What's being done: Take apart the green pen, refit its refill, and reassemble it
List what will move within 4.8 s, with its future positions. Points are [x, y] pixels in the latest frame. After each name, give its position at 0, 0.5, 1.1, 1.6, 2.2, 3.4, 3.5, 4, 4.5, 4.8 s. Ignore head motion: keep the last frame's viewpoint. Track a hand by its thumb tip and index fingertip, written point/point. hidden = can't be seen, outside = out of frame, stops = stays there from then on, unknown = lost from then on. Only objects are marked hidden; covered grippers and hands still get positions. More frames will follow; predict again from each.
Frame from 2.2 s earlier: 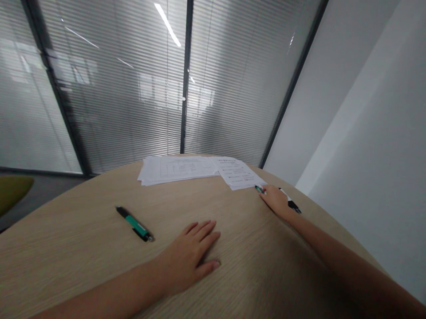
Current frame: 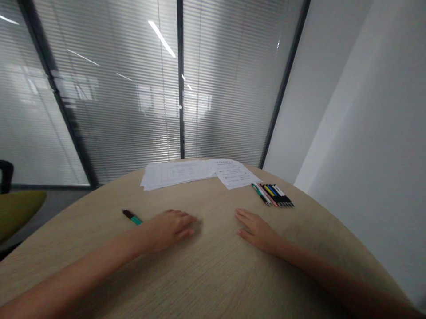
green pen with black grip: [136, 221] [138, 224] [156, 225] [198, 203] [177, 222] [169, 225] stops
left hand: [193, 231]/[198, 225] [120, 216]/[138, 217] [136, 224]/[146, 225] [193, 211]/[196, 198] [179, 191]/[177, 211] [174, 188]/[162, 215] [174, 189]/[162, 215] [168, 180]/[163, 217] [174, 184]/[164, 217] [176, 189]/[163, 217]

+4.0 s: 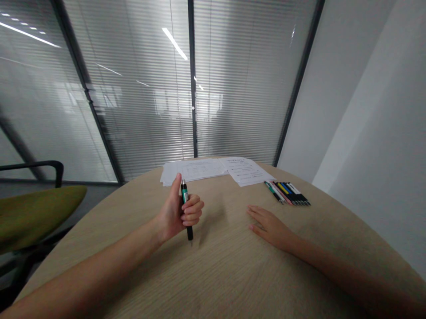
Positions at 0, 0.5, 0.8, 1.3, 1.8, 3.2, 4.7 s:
green pen with black grip: [187, 212] [188, 212] [188, 213] [187, 212] [187, 212] [188, 214] [222, 206]
left hand: [184, 175]/[181, 208] [189, 179]/[181, 208] [191, 183]/[180, 208] [181, 175]/[181, 207] [187, 177]/[181, 206] [192, 181]/[182, 207] [215, 177]/[217, 202]

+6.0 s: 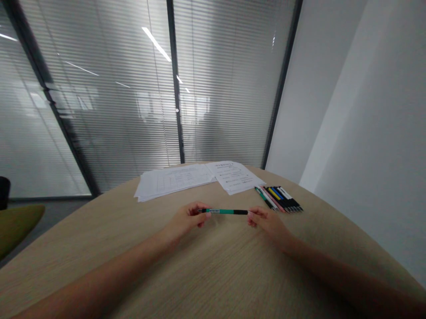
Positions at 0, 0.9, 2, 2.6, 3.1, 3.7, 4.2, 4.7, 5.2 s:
green pen with black grip: [225, 212] [227, 221] stops
left hand: [212, 217]/[210, 212] [207, 229]/[209, 225] [207, 223]/[204, 229] stops
right hand: [247, 215]/[247, 220] [249, 214]/[251, 227] [246, 222]/[246, 221] [245, 224]/[244, 214] [248, 216]/[249, 226] [249, 217]/[249, 226] [247, 220]/[246, 219] [248, 214]/[249, 226] [248, 217]/[249, 227]

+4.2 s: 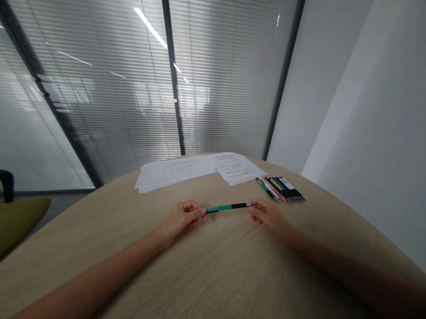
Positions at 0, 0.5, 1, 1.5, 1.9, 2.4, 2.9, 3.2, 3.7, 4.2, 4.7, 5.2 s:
right hand: [248, 210]/[247, 209] [249, 204]/[250, 215] [249, 206]/[250, 216] [249, 206]/[251, 215] [248, 208]/[248, 211] [248, 209]/[247, 209] [249, 205]/[246, 212] [249, 206]/[251, 218] [249, 208]/[251, 217] [249, 208]/[249, 213] [249, 210]/[246, 210] [247, 211]/[247, 210]

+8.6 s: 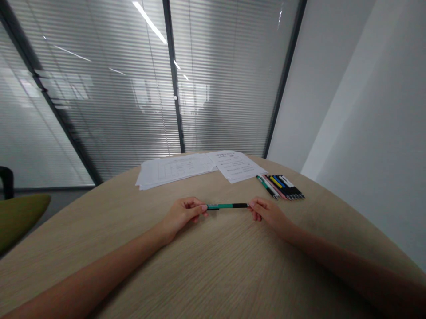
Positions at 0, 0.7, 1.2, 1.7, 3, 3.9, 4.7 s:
right hand: [249, 204]/[251, 213] [249, 205]/[247, 208] [248, 206]/[247, 206] [249, 205]/[246, 203] [250, 205]/[248, 208] [250, 203]/[248, 211] [249, 206]/[247, 207]

